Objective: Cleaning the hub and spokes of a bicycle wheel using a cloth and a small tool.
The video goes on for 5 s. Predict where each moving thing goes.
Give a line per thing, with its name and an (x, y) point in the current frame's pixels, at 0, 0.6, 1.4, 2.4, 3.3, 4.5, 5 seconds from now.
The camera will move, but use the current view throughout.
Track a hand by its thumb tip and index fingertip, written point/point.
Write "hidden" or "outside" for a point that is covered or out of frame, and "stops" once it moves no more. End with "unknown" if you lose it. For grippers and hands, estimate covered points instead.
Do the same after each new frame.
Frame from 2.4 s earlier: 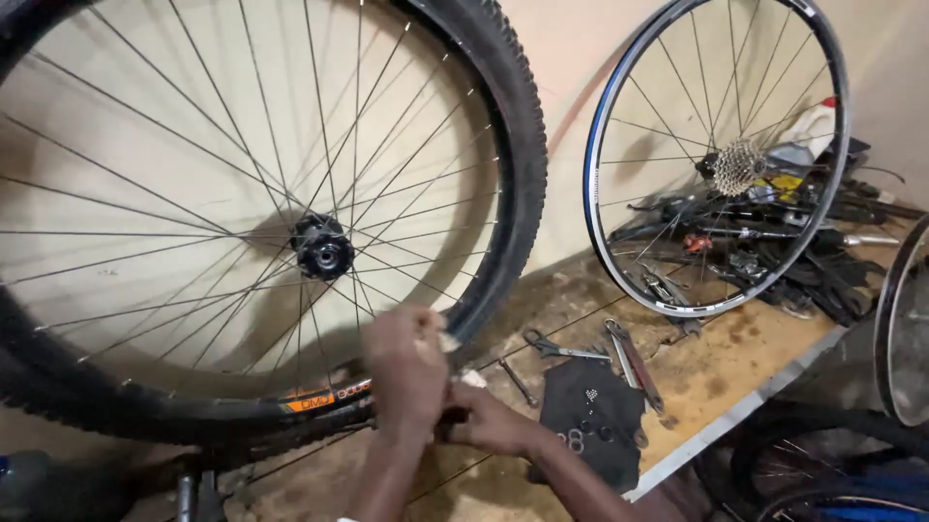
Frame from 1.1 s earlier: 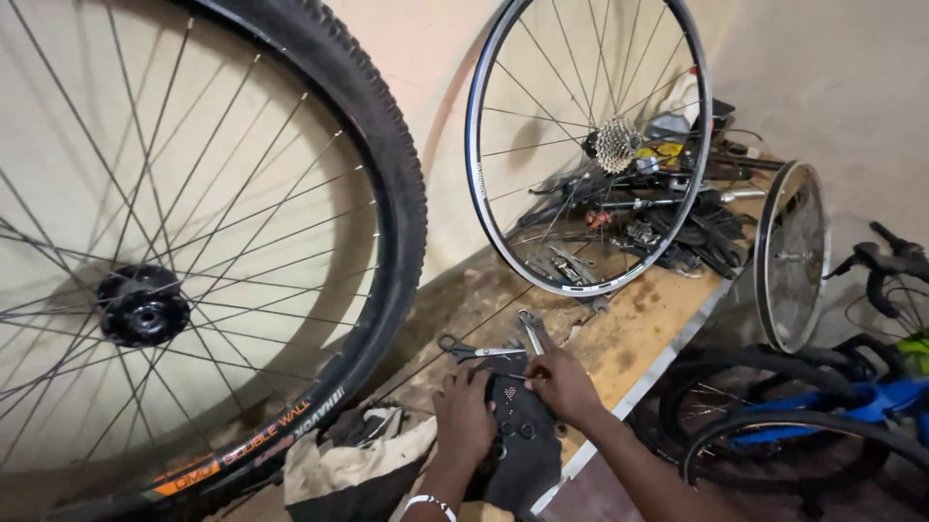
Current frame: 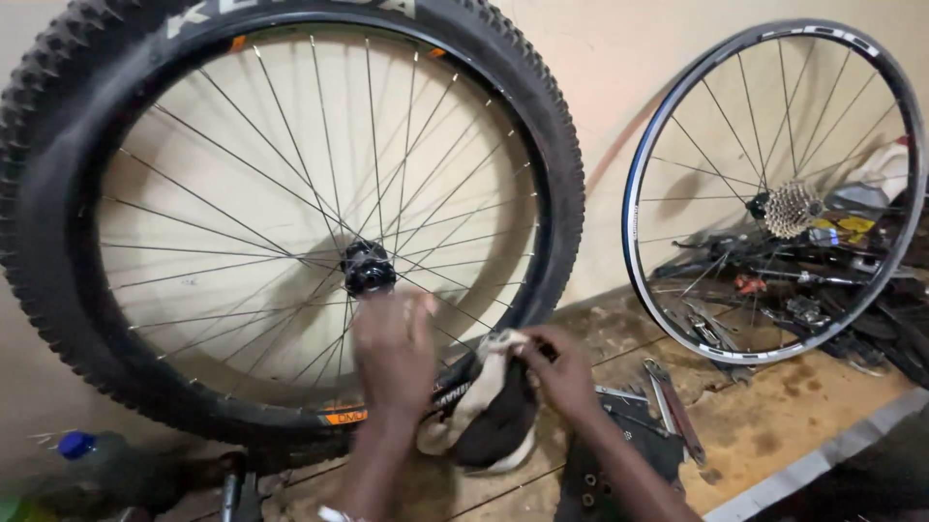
Kenda mountain bike wheel: (341, 254) (314, 246) (300, 247) (328, 246) (346, 246) (369, 235) (365, 225)
black and white cloth: (488, 406) (508, 353) (502, 180) (163, 110) (445, 179) outside (176, 261)
left hand: (423, 303)/(423, 307) (386, 220)/(346, 217) (383, 215)/(339, 224) (347, 224)/(306, 196) (377, 211)/(325, 192) (343, 225)/(334, 206) (380, 217)/(334, 204)
right hand: (522, 337)/(523, 328) (500, 294)/(534, 253) (502, 111)/(504, 76) outside (496, 119)/(497, 107) (249, 28)/outside (83, 308)/(59, 281)

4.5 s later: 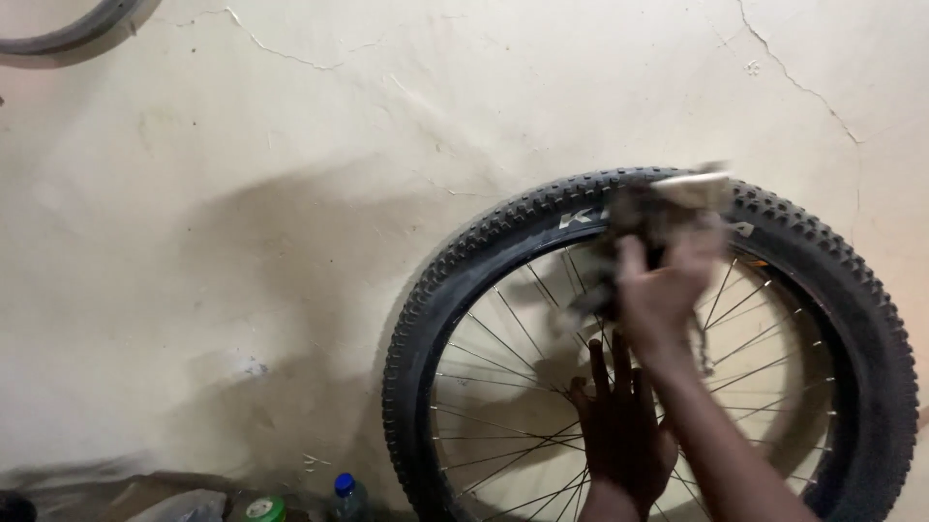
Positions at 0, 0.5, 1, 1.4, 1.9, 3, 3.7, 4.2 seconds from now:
Kenda mountain bike wheel: (639, 406) (640, 396) (642, 398) (643, 399) (635, 389) (637, 373) stops
black and white cloth: (646, 232) (486, 387) (516, 473) outside hidden (413, 384) (464, 505) (478, 518)
left hand: (638, 402)/(628, 379) (677, 405)/(631, 379) (686, 421)/(645, 370) (635, 456)/(621, 404) unknown
right hand: (626, 247)/(657, 212) (433, 412)/(428, 387) (555, 366)/(544, 357) (595, 353)/(595, 315) (546, 368)/(590, 315) (538, 366)/(583, 316) (541, 363)/(572, 357) (540, 364)/(570, 362)

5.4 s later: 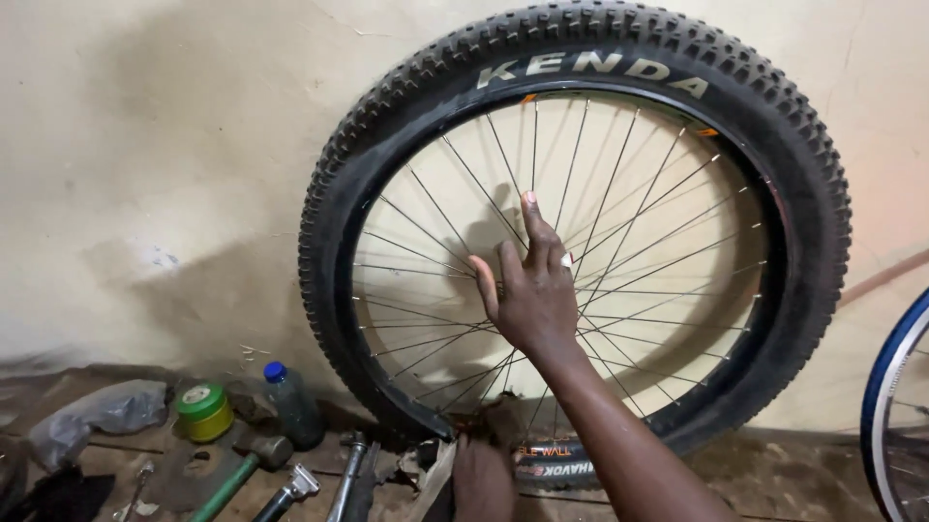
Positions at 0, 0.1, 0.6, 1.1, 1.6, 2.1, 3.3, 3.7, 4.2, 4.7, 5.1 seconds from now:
Kenda mountain bike wheel: (566, 261) (564, 262) (573, 260) (571, 266) (550, 290) (546, 294) (594, 378) outside outside outside outside
black and white cloth: (457, 461) (458, 455) (435, 460) (474, 405) (485, 426) (448, 407) outside outside outside hidden hidden
left hand: (511, 461)/(496, 454) (486, 463)/(484, 461) (439, 449)/(444, 420) (472, 390)/(465, 373) (459, 331)/(475, 324) (458, 355)/(445, 355) (514, 346)/(489, 382) (503, 473)/outside outside/(519, 495) unknown
right hand: (471, 256)/(506, 257) (468, 257)/(505, 257) (472, 257)/(508, 258) (475, 267)/(507, 276) (481, 309)/(501, 284) (501, 322)/(502, 312) outside outside outside outside outside/(712, 505)

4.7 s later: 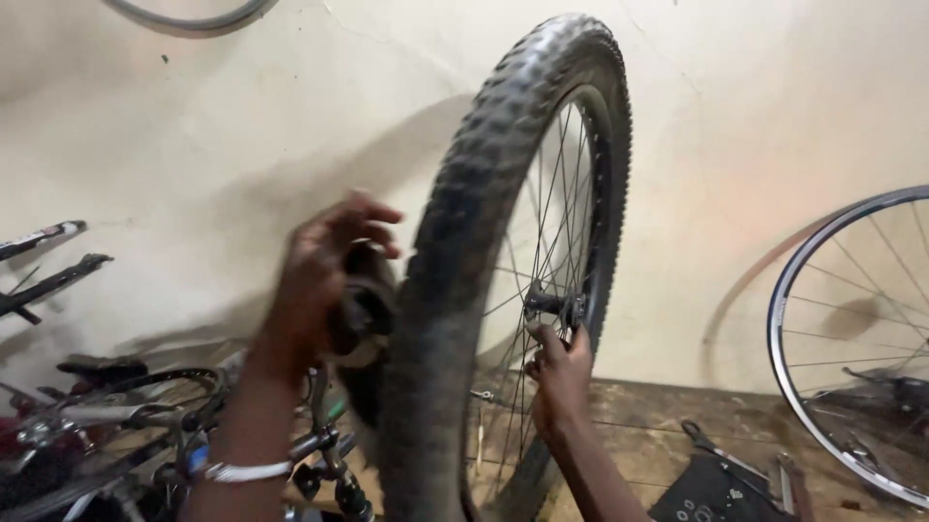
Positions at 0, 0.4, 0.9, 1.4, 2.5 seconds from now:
Kenda mountain bike wheel: (515, 297) (511, 287) (538, 281) (529, 283) (498, 254)
black and white cloth: (363, 326) (298, 322) (377, 263) (404, 273) (512, 183)
left hand: (356, 215)/(389, 220) (384, 284)/(357, 237) (417, 217)/(414, 194) (440, 222)/(441, 216) (488, 243)/(487, 214)
right hand: (532, 330)/(562, 316) (509, 317)/(553, 305) (506, 319)/(552, 309) (502, 323)/(549, 303) (523, 181)/(522, 165)

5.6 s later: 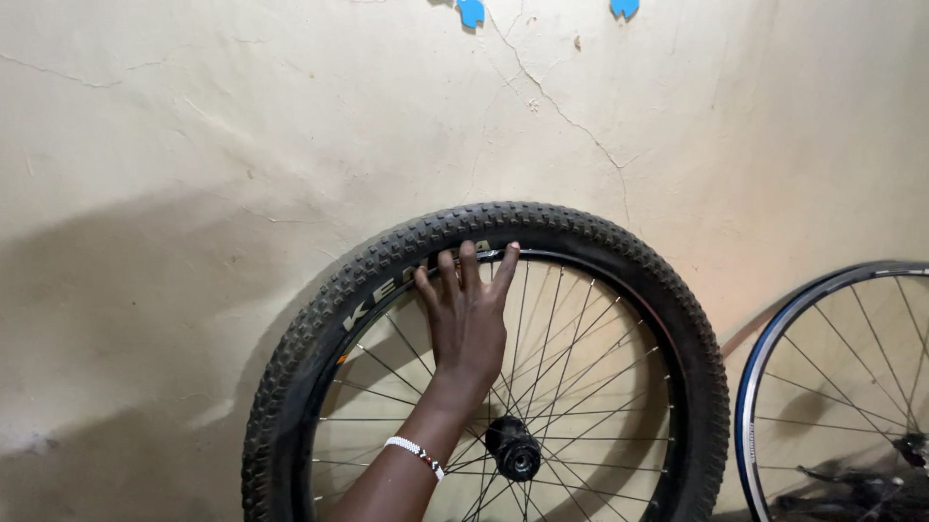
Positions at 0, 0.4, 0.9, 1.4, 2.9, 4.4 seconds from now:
Kenda mountain bike wheel: (496, 428) (497, 429) (511, 426) (519, 419) (523, 424) (518, 427)
left hand: (482, 300)/(508, 250) (497, 253)/(499, 255) (431, 309)/(455, 282) (374, 341)/(362, 338) (374, 345)/(362, 348) (368, 342)/(354, 349)

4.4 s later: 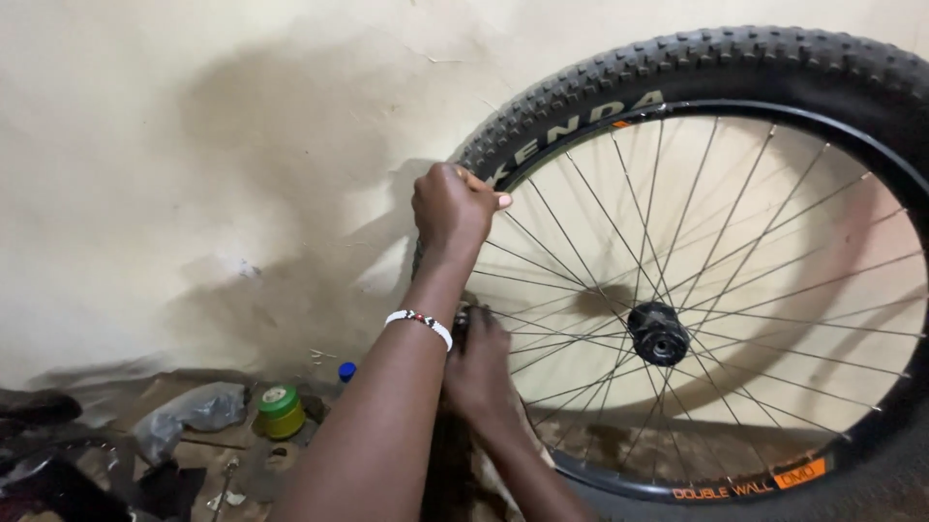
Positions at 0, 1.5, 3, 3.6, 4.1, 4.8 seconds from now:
Kenda mountain bike wheel: (671, 312) (690, 312) (670, 327) stops
black and white cloth: (472, 377) outside (656, 482) (648, 466) (672, 491) (707, 514)
left hand: (504, 199)/(490, 205) (506, 213)/(494, 219) (640, 473)/(657, 452) (642, 493)/(649, 451) (596, 453)/(599, 431) (647, 440)/(657, 409)
right hand: (444, 348)/(472, 309) outside/(678, 494) outside (728, 503)/(729, 508) outside/(795, 505) (781, 480)/(736, 497)

